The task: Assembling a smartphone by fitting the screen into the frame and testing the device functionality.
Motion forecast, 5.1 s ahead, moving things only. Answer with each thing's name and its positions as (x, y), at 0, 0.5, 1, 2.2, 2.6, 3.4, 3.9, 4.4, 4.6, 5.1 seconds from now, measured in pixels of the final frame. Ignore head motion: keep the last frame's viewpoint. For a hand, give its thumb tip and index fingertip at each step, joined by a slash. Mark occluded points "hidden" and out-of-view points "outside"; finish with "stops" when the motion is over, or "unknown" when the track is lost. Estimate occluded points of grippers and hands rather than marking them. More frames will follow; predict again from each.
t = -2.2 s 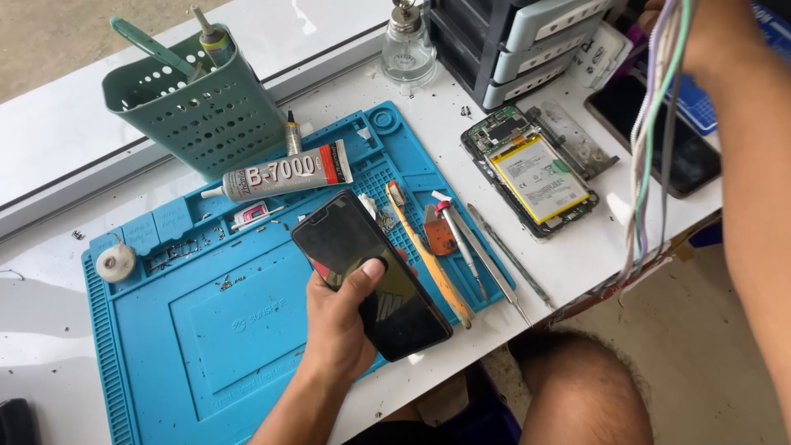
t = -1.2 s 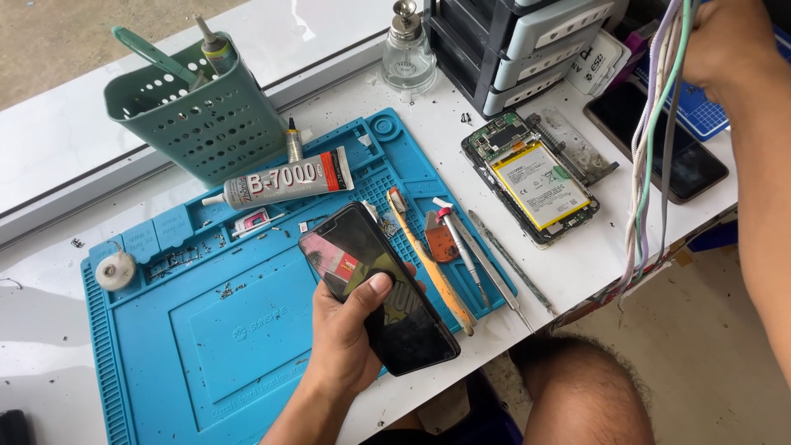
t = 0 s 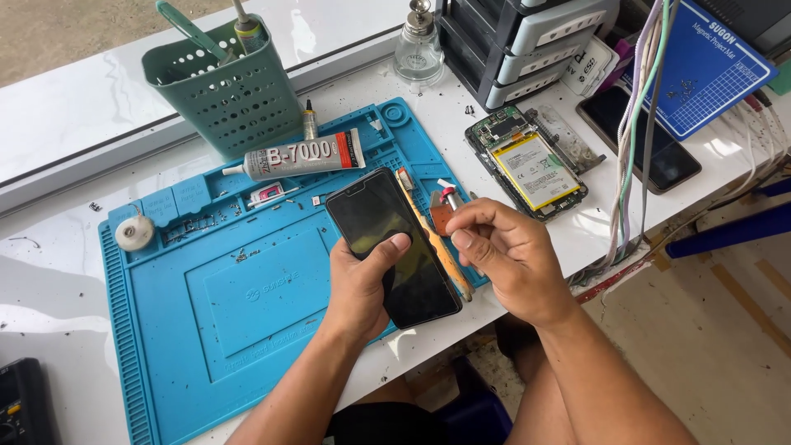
black smartphone: (393, 247) (392, 246) (395, 248) (397, 247) (399, 247) (403, 255) (405, 268) (405, 276) (402, 274) (394, 277)
left hand: (407, 232)/(398, 231) (411, 228)/(400, 221) (417, 230)/(407, 220) (422, 229)/(410, 224) (421, 229)/(410, 224) (426, 238)/(414, 241) (437, 241)/(418, 251) (423, 237)/(418, 255) (405, 222)/(411, 248) (373, 223)/(370, 217)
right hand: (457, 232)/(445, 224) (446, 247)/(437, 246) (446, 253)/(438, 245) (449, 260)/(442, 252) (444, 263)/(441, 252) (440, 280)/(439, 255) (433, 290)/(434, 285) (425, 287)/(428, 297) (427, 299)/(427, 294) (429, 309)/(425, 290)

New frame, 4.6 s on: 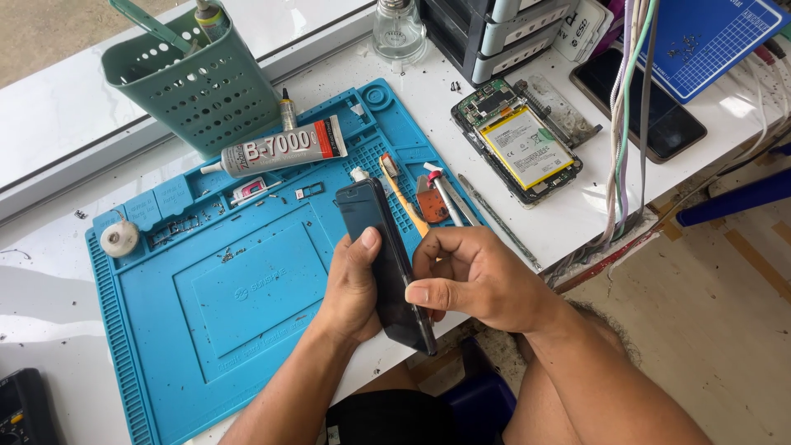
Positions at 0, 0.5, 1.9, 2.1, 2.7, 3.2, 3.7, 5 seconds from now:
black smartphone: (386, 266) (380, 268) (402, 302) (403, 303) (401, 304) (394, 287) stops
left hand: (384, 211)/(396, 237) (353, 213)/(353, 207) (388, 242)/(380, 242) (389, 241)/(380, 238) (385, 242)/(377, 239) (378, 220)/(374, 224) (390, 220)/(387, 224) (393, 224)/(391, 226)

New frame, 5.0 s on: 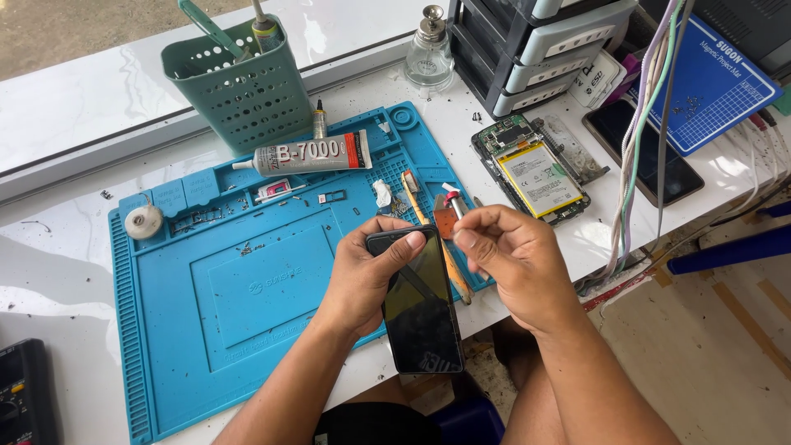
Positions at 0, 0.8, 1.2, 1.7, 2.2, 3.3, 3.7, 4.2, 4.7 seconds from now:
black smartphone: (417, 299) (416, 302) (416, 303) (418, 302) (426, 309) (413, 341) (403, 342) (407, 352) (413, 189)
left hand: (422, 235)/(417, 238) (430, 238)/(421, 240) (429, 240)/(421, 242) (430, 240)/(421, 242) (437, 241)/(429, 247) (438, 244)/(447, 259) (414, 243)/(430, 254) (442, 254)/(453, 259) (418, 269)/(430, 233)
right hand: (458, 231)/(455, 228) (446, 240)/(443, 237) (446, 243)/(444, 238) (446, 245)/(445, 239) (445, 245)/(440, 238) (441, 263)/(431, 264) (431, 279)/(423, 254) (435, 276)/(428, 258) (454, 235)/(450, 203)

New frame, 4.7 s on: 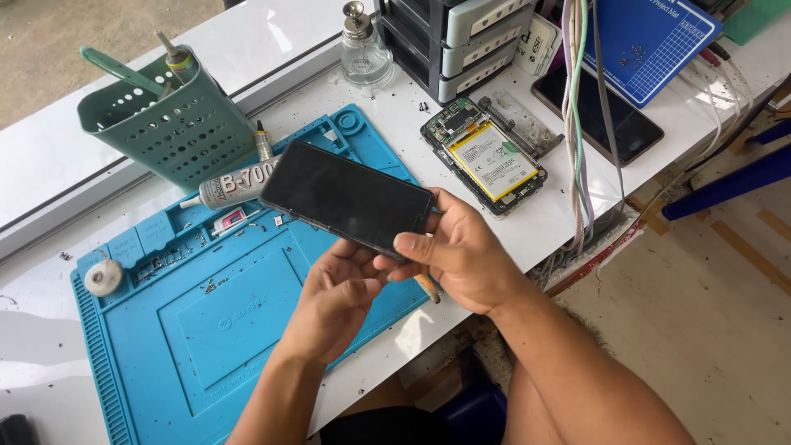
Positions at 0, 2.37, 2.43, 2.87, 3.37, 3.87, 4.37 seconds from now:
black smartphone: (349, 200) (343, 247) (343, 248) (344, 247) (343, 236) (327, 232) (314, 230)
left hand: (373, 279)/(383, 238) (369, 266)/(371, 258) (369, 267)/(371, 258) (368, 266)/(371, 258) (373, 251)/(371, 231) (368, 238)/(358, 235) (357, 232)/(347, 229)

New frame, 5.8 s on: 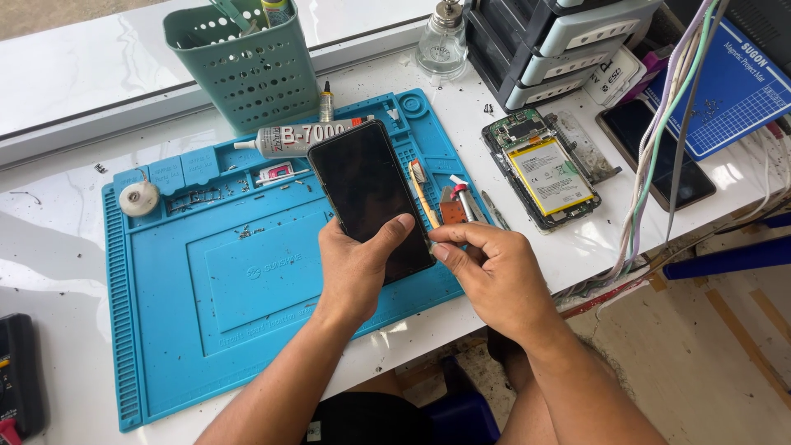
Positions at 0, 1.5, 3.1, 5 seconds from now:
black smartphone: (372, 203) (389, 210) (380, 209) (408, 253)
left hand: (416, 209)/(404, 211) (432, 225)/(418, 220) (410, 233)/(405, 223) (424, 239)/(417, 228)
right hand: (435, 239)/(427, 232) (438, 243)/(435, 246) (426, 285)/(432, 254) (673, 26)/(677, 31)

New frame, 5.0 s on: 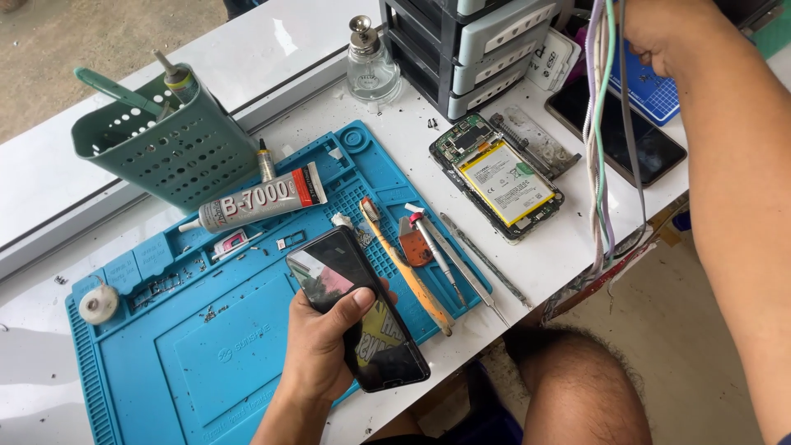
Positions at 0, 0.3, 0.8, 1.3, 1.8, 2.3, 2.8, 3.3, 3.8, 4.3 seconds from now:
black smartphone: (358, 308) (355, 311) (355, 312) (349, 307) (337, 304) (341, 302) stops
left hand: (368, 292)/(367, 276) (363, 295)/(363, 275) (365, 297)/(364, 280) (357, 286)/(353, 264) (355, 273)/(348, 272) (360, 276)/(352, 271) (370, 280)/(357, 276) stops
right hand: outside (624, 37)/(621, 39) (598, 34)/(605, 49) (617, 18)/(600, 12) (395, 267)/(384, 240) (405, 285)/(399, 278) (398, 293)/(394, 284) (393, 293)/(390, 283) (399, 293)/(396, 282) (398, 298)/(399, 280)

